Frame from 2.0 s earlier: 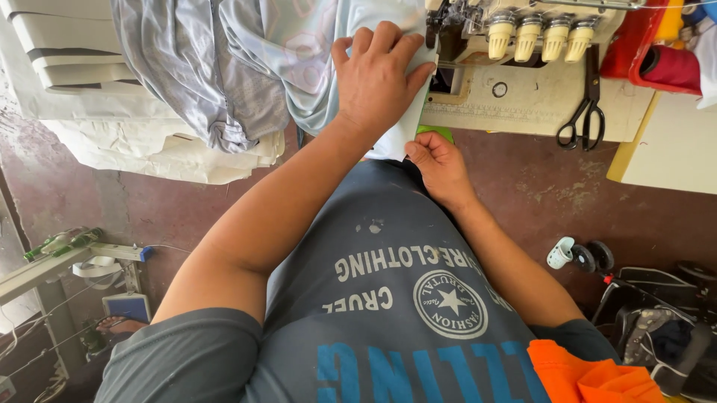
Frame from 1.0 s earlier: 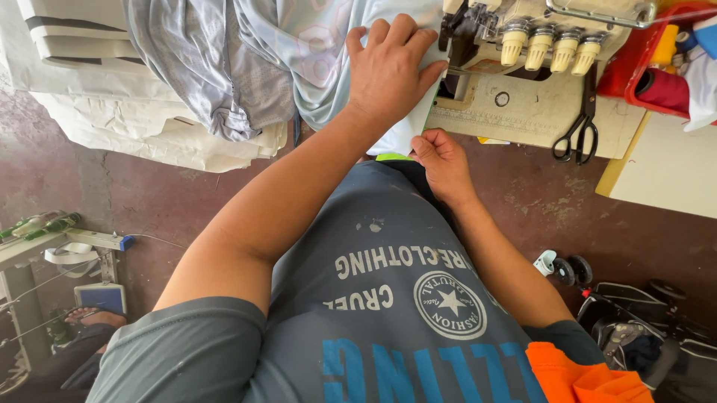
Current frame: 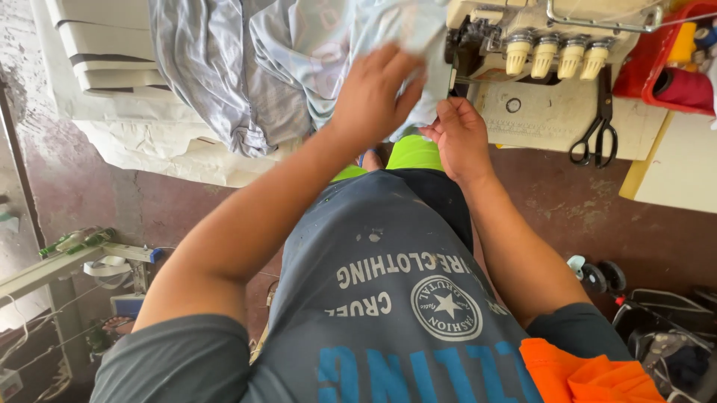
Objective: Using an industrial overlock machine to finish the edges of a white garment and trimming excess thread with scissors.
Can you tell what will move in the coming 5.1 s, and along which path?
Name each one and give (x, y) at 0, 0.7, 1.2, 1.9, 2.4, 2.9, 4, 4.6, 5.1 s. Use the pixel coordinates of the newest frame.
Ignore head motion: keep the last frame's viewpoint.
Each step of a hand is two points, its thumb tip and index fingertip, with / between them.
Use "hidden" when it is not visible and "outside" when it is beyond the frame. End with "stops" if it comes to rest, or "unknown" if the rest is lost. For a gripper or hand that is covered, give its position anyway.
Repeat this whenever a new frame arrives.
pale blue-white garment with green mesh: (347, 56) (363, 80) (383, 104) (391, 115) (400, 113) (399, 109) (401, 102) stops
left hand: (423, 80)/(424, 65) (376, 124)/(378, 118) (400, 161)/(388, 148) (420, 166)/(412, 170) (427, 167)/(415, 174) (431, 166)/(416, 170) (409, 64)/(405, 35) (435, 67)/(440, 33) (445, 74)/(444, 31)
right hand: (443, 103)/(440, 109) (441, 90)/(440, 99) (416, 130)/(424, 137) (427, 154)/(438, 164) (442, 142)/(435, 157) (437, 148)/(438, 161) (422, 153)/(415, 155) (424, 157)/(418, 159) (425, 158)/(420, 161)

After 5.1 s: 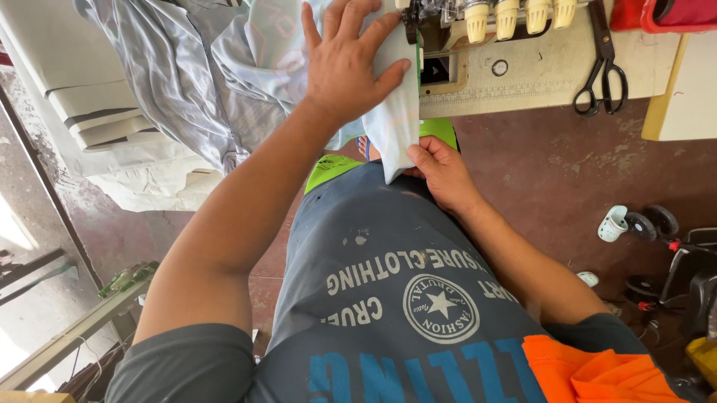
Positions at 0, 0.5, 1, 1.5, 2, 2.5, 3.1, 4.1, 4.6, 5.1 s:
pale blue-white garment with green mesh: (370, 95) (372, 107) (375, 112) (374, 111) (315, 67) (311, 65) (317, 67) (375, 88) (353, 87) (347, 85)
left hand: (406, 61)/(395, 17) (415, 63)/(398, 12) (417, 66)/(397, 17) (416, 67)/(398, 16) (422, 79)/(396, 75) (411, 72)/(399, 74) (423, 70)/(406, 67) (394, 49)/(395, 9) (378, 16)/(354, 31) (374, 19)/(371, 10)
right hand: (412, 148)/(408, 153) (410, 149)/(406, 155) (410, 151)/(406, 156) (411, 151)/(407, 155) (406, 152)/(405, 159) (406, 152)/(407, 161) (410, 151)/(409, 159) (410, 148)/(411, 156) (409, 121)/(408, 127) (414, 92)/(415, 96)

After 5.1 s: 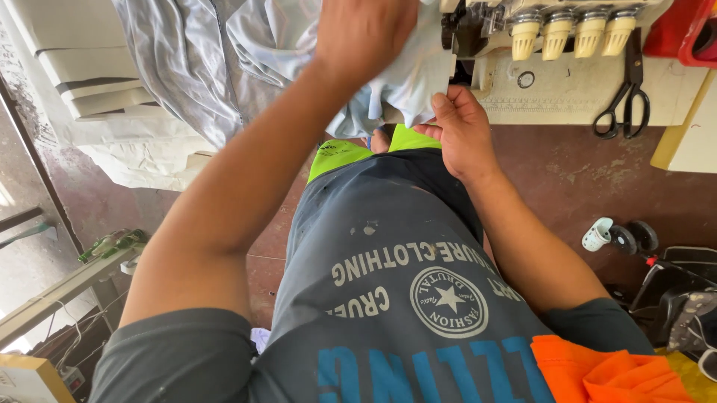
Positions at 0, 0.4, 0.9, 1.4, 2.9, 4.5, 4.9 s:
pale blue-white garment with green mesh: (370, 84) (365, 63) (359, 67) (329, 62) (330, 64) hidden (345, 42)
left hand: (410, 21)/(409, 12) (421, 141)/(420, 130) (416, 129)/(422, 127) (398, 110)/(403, 106) (422, 96)/(425, 78) unknown
right hand: (436, 98)/(436, 102) (431, 114)/(433, 121) (435, 113)/(438, 124) (434, 112)/(433, 97) (443, 140)/(433, 139) (444, 83)/(449, 64) (604, 123)/(623, 106)

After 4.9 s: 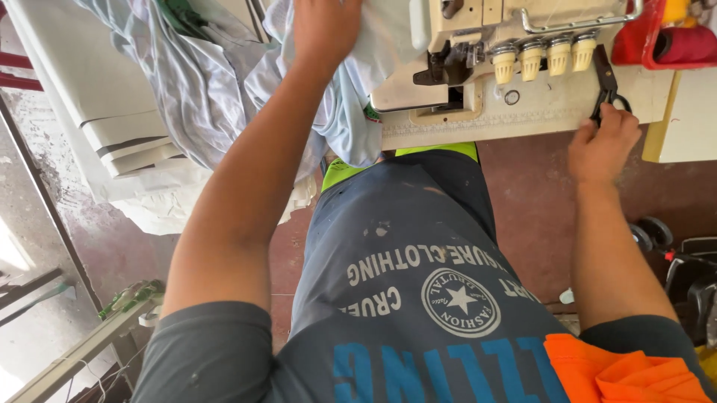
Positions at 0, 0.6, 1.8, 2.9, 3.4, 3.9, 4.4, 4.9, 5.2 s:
pale blue-white garment with green mesh: (353, 78) (326, 113) (247, 138) (220, 246) (269, 294) (273, 229) (376, 365) outside outside
white garment with black patterned trim: (199, 90) (199, 90) (199, 90) (199, 90) (199, 90) (199, 90) (199, 90) (199, 90) (236, 72)
black scissors: (608, 92) (598, 104) (455, 136) (419, 133) (390, 135) (563, 131) (609, 75) (617, 87) (617, 87)
left hand: (380, 6)/outside (317, 47)/(321, 56) (155, 178)/(154, 177) (284, 114)/(293, 126) (304, 135)/(318, 147) (359, 149)/(319, 123) (286, 104)/(279, 56) outside (243, 133)/(239, 120)
right hand: (591, 121)/(605, 104) (583, 142)/(611, 107) (472, 179)/(473, 153) (450, 191)/(440, 148) (433, 186)/(416, 150) (591, 178)/(587, 151) (618, 133)/(621, 116) (639, 138)/(677, 97) (715, 137)/outside

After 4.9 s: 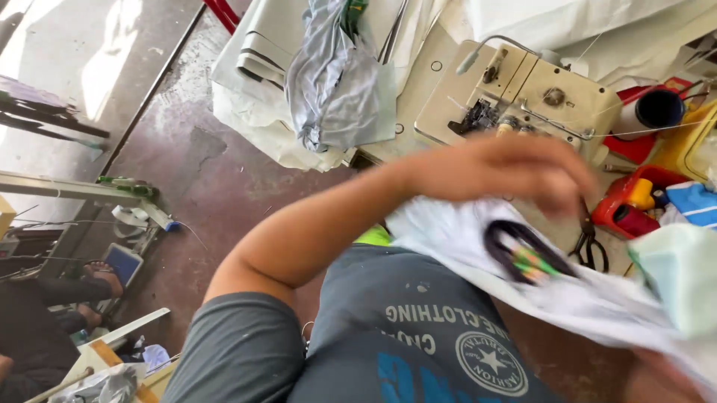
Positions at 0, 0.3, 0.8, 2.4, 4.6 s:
pale blue-white garment with green mesh: (571, 280) (677, 354) (703, 348) stops
white garment with black patterned trim: (334, 81) (348, 80) (357, 98) outside (375, 117)
left hand: (564, 190)/(596, 193) (334, 78)/(336, 75) (330, 82)/(334, 86) outside (478, 97)/(475, 78)
right hand: (582, 268)/(618, 247) (650, 334)/(667, 328) (479, 256)/(478, 249) unknown

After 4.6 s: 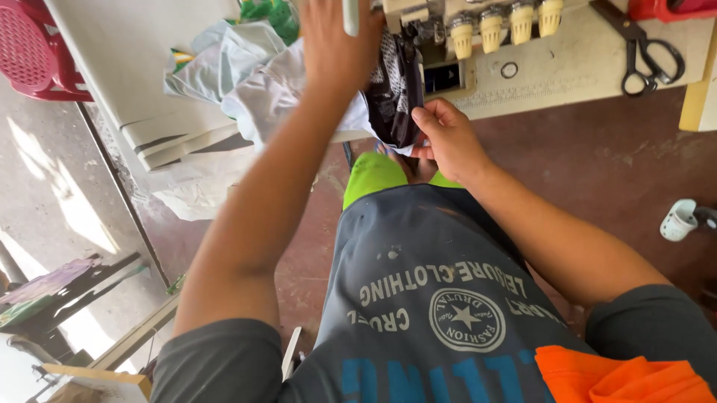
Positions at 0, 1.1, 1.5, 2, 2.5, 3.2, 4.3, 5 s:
white garment with black patterned trim: (303, 90) (301, 95) (300, 98) (285, 92) (286, 86) (286, 86) (291, 93) (280, 91)
left hand: (385, 7)/outside (396, 161)/(399, 155) (410, 167)/(417, 165) (375, 84)/(387, 71) (393, 86)/(397, 67) (361, 140)/(353, 135) (399, 100)/(392, 82) (391, 85)/(379, 68)
right hand: (415, 110)/(414, 116) (385, 106)/(387, 91) (432, 114)/(430, 125) (420, 137)/(426, 140) (425, 136)/(427, 137) (417, 118)/(420, 102) (422, 135)/(429, 145) (417, 103)/(426, 113)

